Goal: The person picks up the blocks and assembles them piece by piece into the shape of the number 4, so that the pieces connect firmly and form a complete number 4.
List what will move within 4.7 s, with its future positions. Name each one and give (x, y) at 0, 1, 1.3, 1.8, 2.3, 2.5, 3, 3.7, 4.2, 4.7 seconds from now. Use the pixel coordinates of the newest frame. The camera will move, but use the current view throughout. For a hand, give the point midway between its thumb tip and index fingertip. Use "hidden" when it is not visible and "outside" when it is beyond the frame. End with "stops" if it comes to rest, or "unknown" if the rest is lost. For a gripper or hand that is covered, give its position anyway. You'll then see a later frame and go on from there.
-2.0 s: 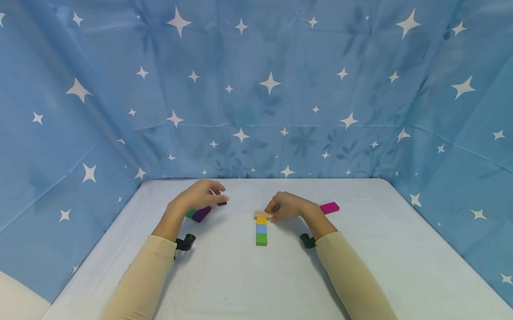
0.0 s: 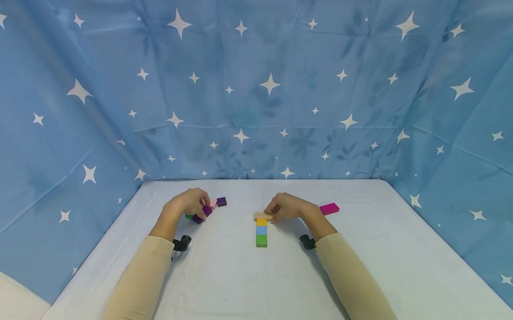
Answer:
long purple block: (203, 214) (207, 215) (211, 215) (214, 215) (221, 215) (222, 215) (224, 215) (228, 215) (231, 214) (235, 215)
left hand: (210, 214) (214, 214) (217, 214) (219, 215) (226, 215) (227, 215) (229, 215) (231, 215) (235, 216) (239, 215)

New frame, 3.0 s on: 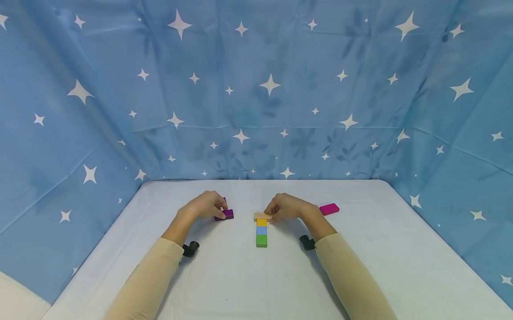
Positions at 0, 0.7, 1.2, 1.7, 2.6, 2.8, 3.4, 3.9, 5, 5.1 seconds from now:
long purple block: (224, 215) (228, 215) (231, 215) (235, 215) (241, 217) (242, 217) stops
left hand: (229, 215) (231, 215) (235, 216) (239, 216) (245, 216) (247, 217) stops

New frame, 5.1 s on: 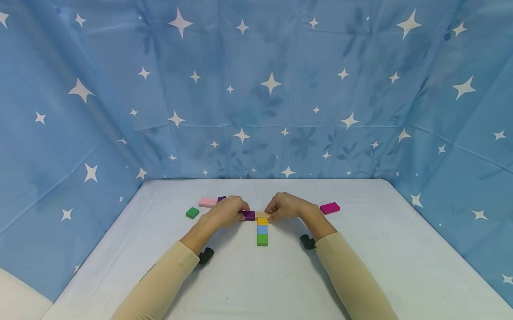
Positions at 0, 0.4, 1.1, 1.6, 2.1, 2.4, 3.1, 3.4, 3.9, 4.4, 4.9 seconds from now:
small dark purple block: (221, 199) (221, 199) (221, 199) (221, 199) (221, 199) (223, 201) (224, 203) (225, 204) (226, 204) (228, 206) (231, 208)
left hand: (251, 217) (250, 211) (237, 197) (233, 196) (231, 194) (229, 196) (229, 203) (229, 203) (231, 204) (233, 206) (236, 208)

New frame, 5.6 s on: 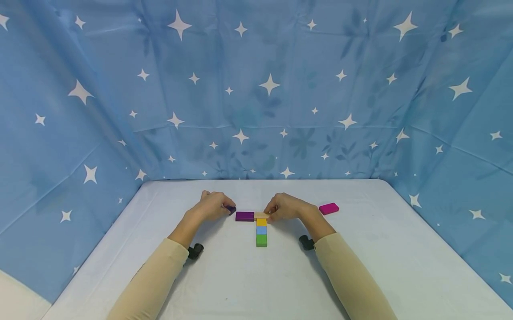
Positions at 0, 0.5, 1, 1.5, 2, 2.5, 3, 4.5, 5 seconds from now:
left hand: (236, 210) (238, 211) (238, 211) (239, 211) (239, 211) (240, 211) (237, 202) (221, 197) (220, 204)

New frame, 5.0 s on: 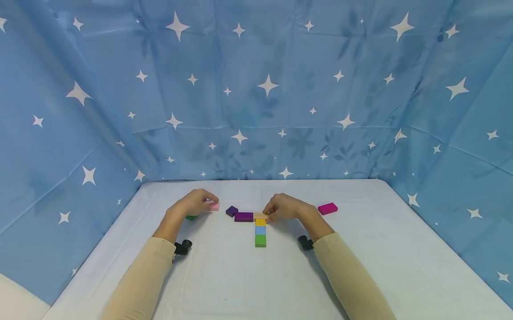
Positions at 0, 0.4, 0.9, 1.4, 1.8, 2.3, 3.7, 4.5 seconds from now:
light pink block: (212, 206) (215, 208) (217, 209) (223, 204) (227, 202) (232, 200) (240, 201) (241, 201)
left hand: (219, 204) (219, 207) (222, 207) (228, 203) (231, 200) (236, 198) (244, 199) (246, 200)

